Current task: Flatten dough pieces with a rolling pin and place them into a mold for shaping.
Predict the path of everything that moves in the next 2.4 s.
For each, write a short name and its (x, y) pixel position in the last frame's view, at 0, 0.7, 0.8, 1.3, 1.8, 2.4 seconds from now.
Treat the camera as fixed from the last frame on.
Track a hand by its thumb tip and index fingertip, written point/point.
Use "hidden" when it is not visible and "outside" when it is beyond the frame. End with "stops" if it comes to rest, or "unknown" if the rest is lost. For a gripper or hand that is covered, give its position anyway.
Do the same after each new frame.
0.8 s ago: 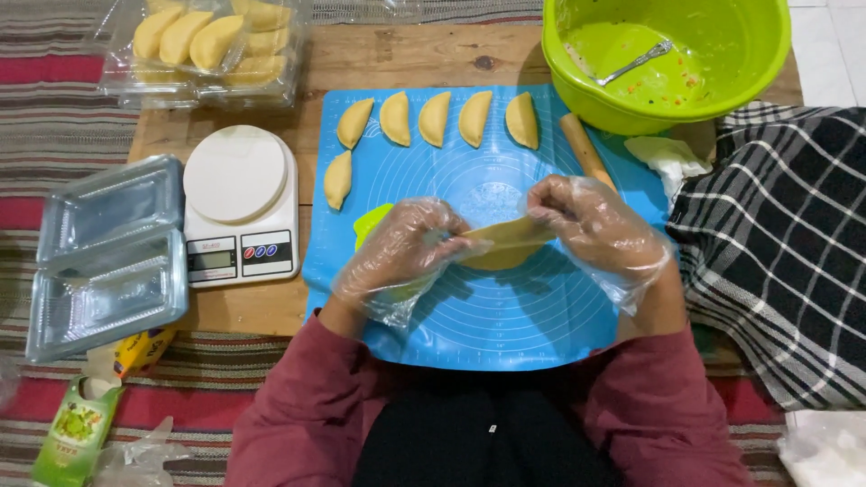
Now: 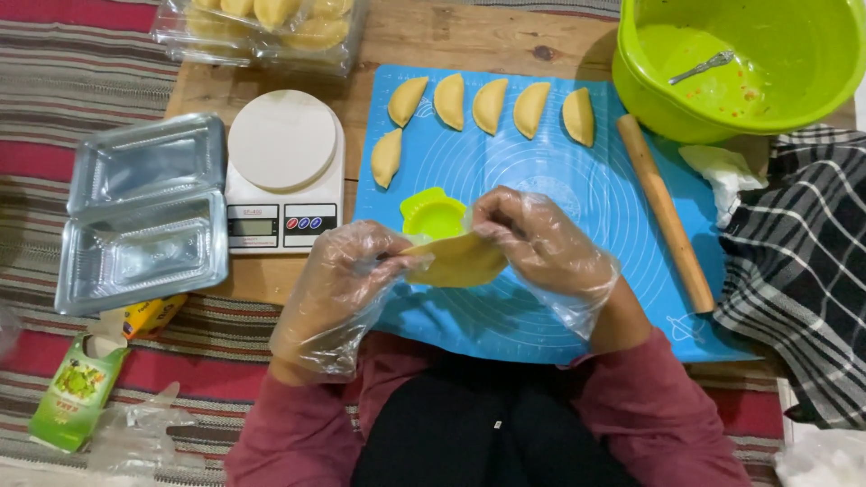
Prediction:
flattened round dough sheet: (456, 260) (444, 241) stops
left hand: (415, 262)/(417, 257) (420, 219)/(415, 217) (419, 219)/(413, 218) (420, 224)/(410, 219) (414, 224)/(408, 224) (421, 217)/(401, 218)
right hand: (477, 221)/(471, 223) (464, 197)/(459, 193) (460, 210)/(460, 186) (465, 217)/(450, 186) (462, 218)/(443, 181) (482, 180)/(476, 159)

